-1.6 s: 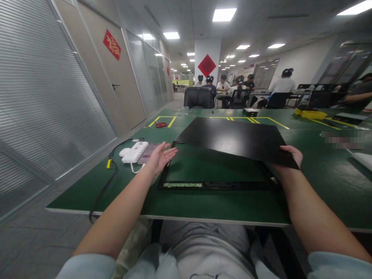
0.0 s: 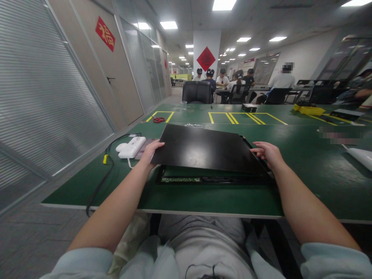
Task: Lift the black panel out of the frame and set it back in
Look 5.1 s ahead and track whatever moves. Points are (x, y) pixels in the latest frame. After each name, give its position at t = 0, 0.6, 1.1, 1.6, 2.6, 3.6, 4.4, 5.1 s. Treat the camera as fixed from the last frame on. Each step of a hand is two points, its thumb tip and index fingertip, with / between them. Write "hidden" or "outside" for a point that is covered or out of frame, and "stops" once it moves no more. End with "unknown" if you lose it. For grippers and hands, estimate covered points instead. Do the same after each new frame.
black flat panel: (205, 146) (211, 150) (212, 152) stops
left hand: (165, 144)/(167, 140) (174, 149)/(172, 143) (175, 150)/(171, 147) (175, 153)/(173, 154) (176, 155)/(174, 156) (174, 146)/(175, 143) (174, 151)/(178, 146) (175, 151)/(175, 145)
right hand: (256, 146)/(253, 144) (258, 147)/(256, 147) (256, 148)/(254, 148) (255, 150)/(254, 150) (256, 152)/(253, 151) stops

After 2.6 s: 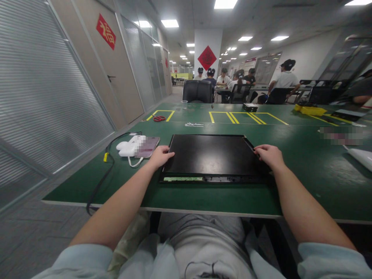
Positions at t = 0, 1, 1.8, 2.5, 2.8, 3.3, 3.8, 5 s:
left hand: (176, 154)/(174, 155) (175, 145)/(176, 142) (174, 150)/(178, 145) (175, 150)/(176, 144) (175, 153)/(175, 148) (175, 156)/(174, 151) (175, 156)/(175, 152) (172, 155)/(171, 143)

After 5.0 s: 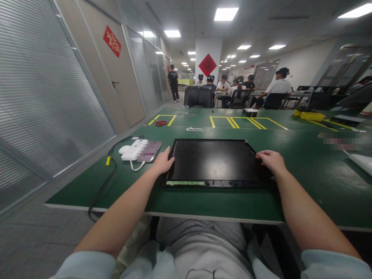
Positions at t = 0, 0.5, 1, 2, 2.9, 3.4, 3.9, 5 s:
black flat panel: (215, 160) (214, 158) (212, 158) (208, 156) (210, 151) (234, 144) (258, 137) (283, 143)
left hand: (173, 159)/(172, 148) (173, 157)/(174, 146) (173, 152)/(170, 146) (171, 146)/(174, 143) (169, 147)/(173, 136) unknown

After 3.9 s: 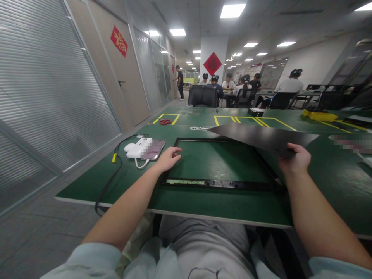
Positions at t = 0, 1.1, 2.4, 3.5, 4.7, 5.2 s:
black flat panel: (264, 137) (291, 144) (280, 142) (212, 145) (214, 153) (215, 154)
left hand: (180, 156)/(182, 152) (181, 160)/(185, 156) (181, 159)/(184, 156) (165, 144)/(171, 136) (173, 153)/(173, 147) (174, 155)/(173, 148)
right hand: (285, 146)/(291, 142) (290, 153)/(301, 152) (282, 150)/(287, 148) unknown

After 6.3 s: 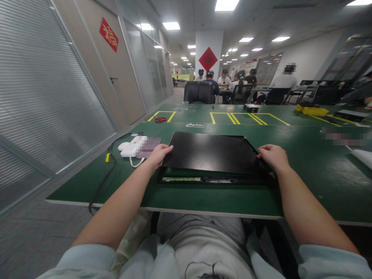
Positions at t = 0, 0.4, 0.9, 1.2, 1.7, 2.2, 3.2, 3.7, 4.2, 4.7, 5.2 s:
left hand: (177, 148)/(170, 148) (177, 148)/(170, 148) (176, 149)/(170, 148) (176, 148)/(169, 147) (176, 152)/(169, 152) (173, 155)/(169, 156) (177, 158)/(176, 152) (182, 175)/(186, 160) (182, 177)/(186, 161) (182, 176)/(187, 161) (183, 163)/(184, 157)

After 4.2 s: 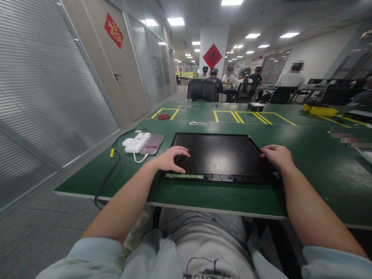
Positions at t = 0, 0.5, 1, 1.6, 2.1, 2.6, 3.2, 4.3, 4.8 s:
black flat panel: (217, 153) (217, 153) (217, 153) (217, 153) (215, 151) (215, 150) (213, 149) (216, 143) (235, 138)
left hand: (184, 174)/(189, 159) (184, 173)/(190, 159) (186, 161)/(187, 154) (172, 153)/(174, 143) (174, 147)/(172, 136) (172, 145)/(170, 136) (177, 141)/(177, 140) (178, 144)/(175, 136) unknown

